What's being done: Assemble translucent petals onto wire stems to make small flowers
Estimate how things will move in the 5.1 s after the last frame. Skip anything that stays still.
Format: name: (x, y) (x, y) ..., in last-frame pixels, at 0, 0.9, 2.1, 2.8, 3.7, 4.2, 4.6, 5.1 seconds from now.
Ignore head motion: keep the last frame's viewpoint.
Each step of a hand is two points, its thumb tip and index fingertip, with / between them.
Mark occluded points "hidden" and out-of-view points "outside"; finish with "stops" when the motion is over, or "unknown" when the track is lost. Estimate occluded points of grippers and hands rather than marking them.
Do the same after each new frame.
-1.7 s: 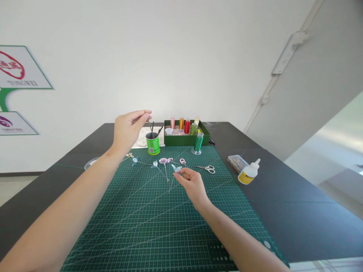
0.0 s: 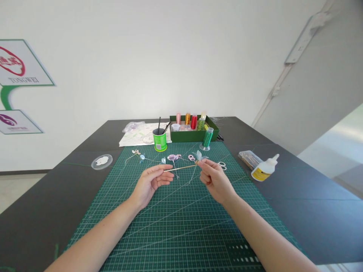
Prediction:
light blue petal flower: (199, 156) (191, 165) (202, 153) (201, 156) (186, 169) (195, 160) (187, 167) (183, 174)
thin gold metal stem: (180, 168) (183, 179) (183, 169) (183, 171) (183, 184) (182, 176) (176, 186) (178, 190)
left hand: (166, 170)/(172, 167) (180, 180)/(180, 186) (166, 167)/(169, 173) (160, 163)/(164, 168) (181, 185)/(182, 192) (175, 178)/(172, 185) (168, 171)/(173, 175) (184, 187)/(188, 189)
right hand: (198, 161)/(202, 167) (190, 170)/(190, 174) (201, 160)/(203, 163) (199, 161)/(201, 165) (186, 174)/(188, 179) (193, 165)/(196, 170) (187, 173)/(189, 177) (182, 178)/(185, 182)

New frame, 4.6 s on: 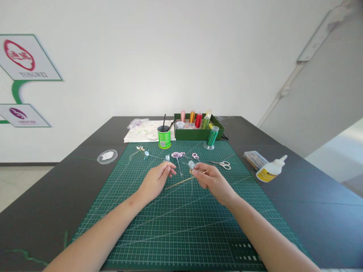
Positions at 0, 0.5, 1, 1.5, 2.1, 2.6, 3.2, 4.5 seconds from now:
light blue petal flower: (191, 165) (187, 171) (201, 156) (194, 161) (187, 169) stops
thin gold metal stem: (180, 183) (182, 187) (183, 183) (173, 192) (175, 195) (176, 196) (173, 194) (174, 199)
left hand: (172, 167)/(177, 172) (188, 184)/(191, 186) (183, 182)/(189, 188) (184, 176)/(188, 178) (185, 176)/(186, 180) (186, 176)/(188, 183) (186, 176)/(183, 185) (186, 177)/(185, 184)
right hand: (191, 170)/(193, 174) (187, 175)/(188, 179) (200, 161)/(202, 166) (193, 167)/(195, 171) (186, 172)/(188, 177) (185, 173)/(188, 178) stops

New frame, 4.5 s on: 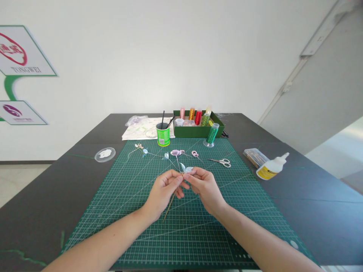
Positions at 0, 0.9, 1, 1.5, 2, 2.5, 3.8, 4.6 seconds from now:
light blue petal flower: (187, 169) (181, 166) (181, 167) (196, 193) (197, 194) (191, 175) (180, 163) (192, 189)
thin gold metal stem: (172, 197) hidden hidden hidden (187, 198) hidden hidden hidden
left hand: (185, 176)/(184, 183) (176, 171)/(175, 179) (176, 173)/(176, 179) (189, 194)/(185, 204) (191, 195)/(188, 203) (183, 180)/(183, 187) (177, 169)/(177, 171) (186, 192)/(185, 196)
right hand: (184, 173)/(188, 178) (182, 179)/(181, 183) (181, 183)/(180, 187) (184, 177)/(182, 180) (185, 173)/(183, 176) (185, 174)/(183, 179) (180, 178)/(173, 181) (189, 176)/(184, 184)

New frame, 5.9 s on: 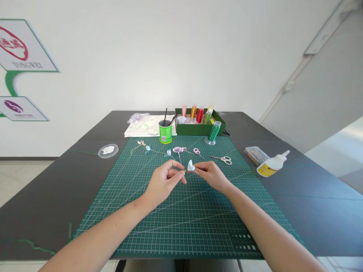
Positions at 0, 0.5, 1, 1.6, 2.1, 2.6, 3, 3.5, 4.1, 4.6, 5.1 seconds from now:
light blue petal flower: (191, 166) (182, 159) (182, 159) (182, 159) (194, 181) (197, 187) (198, 189) (198, 188) (199, 183) (199, 180) (189, 164)
thin gold metal stem: hidden hidden hidden hidden hidden (186, 192) (187, 193) (187, 191) (180, 186) (180, 184) hidden
left hand: (185, 171)/(184, 171) (180, 164)/(179, 166) (180, 164)/(179, 166) (179, 164)/(178, 166) (190, 182)/(186, 186) (193, 190)/(188, 193) (193, 192)/(189, 194) (192, 189)/(189, 193) (189, 188)/(189, 190) (188, 186)/(190, 186) (183, 171)/(186, 170)
right hand: (190, 168)/(188, 176) (193, 162)/(191, 167) (191, 166)/(184, 160) (186, 173)/(180, 175) (192, 174)/(187, 177) (190, 171)/(185, 173) (189, 170)/(184, 173) (190, 169)/(185, 172) stops

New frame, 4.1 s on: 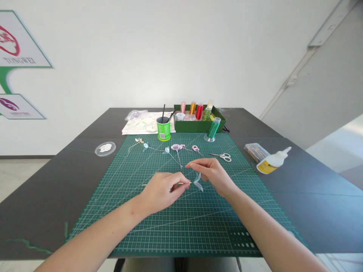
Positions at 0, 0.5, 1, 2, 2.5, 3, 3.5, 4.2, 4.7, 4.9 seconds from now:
light blue petal flower: (197, 181) (198, 178) (187, 161) (182, 158) (180, 156) (180, 157) (191, 178) (197, 187) (196, 183) (194, 176)
thin gold metal stem: (178, 184) (178, 182) hidden hidden hidden hidden hidden (186, 191) hidden hidden
left hand: (187, 185)/(187, 188) (186, 183)/(188, 184) (181, 169)/(184, 168) (179, 164)/(180, 165) (177, 162)/(179, 162) (178, 163)/(179, 162) (186, 181)/(184, 185) (190, 190)/(188, 193) (190, 185)/(187, 189) (188, 179)/(186, 183)
right hand: (190, 164)/(185, 168) (191, 163)/(186, 167) (189, 165)/(184, 169) (190, 164)/(184, 157) (184, 169)/(178, 168) (186, 171)/(181, 174) (189, 170)/(184, 173) (186, 167)/(183, 168) stops

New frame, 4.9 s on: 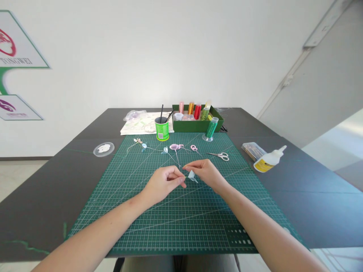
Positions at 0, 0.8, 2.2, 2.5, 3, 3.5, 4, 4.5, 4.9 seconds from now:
light blue petal flower: (192, 175) (182, 162) (180, 159) (180, 159) (192, 184) (196, 187) (193, 176) (184, 161) (182, 161)
left hand: (186, 178)/(184, 182) (179, 166)/(179, 167) (177, 163)/(177, 164) (177, 164)/(177, 166) (187, 186)/(183, 189) (191, 190)/(186, 191) (187, 179)/(183, 181) (180, 167)/(179, 166) (180, 166)/(177, 166)

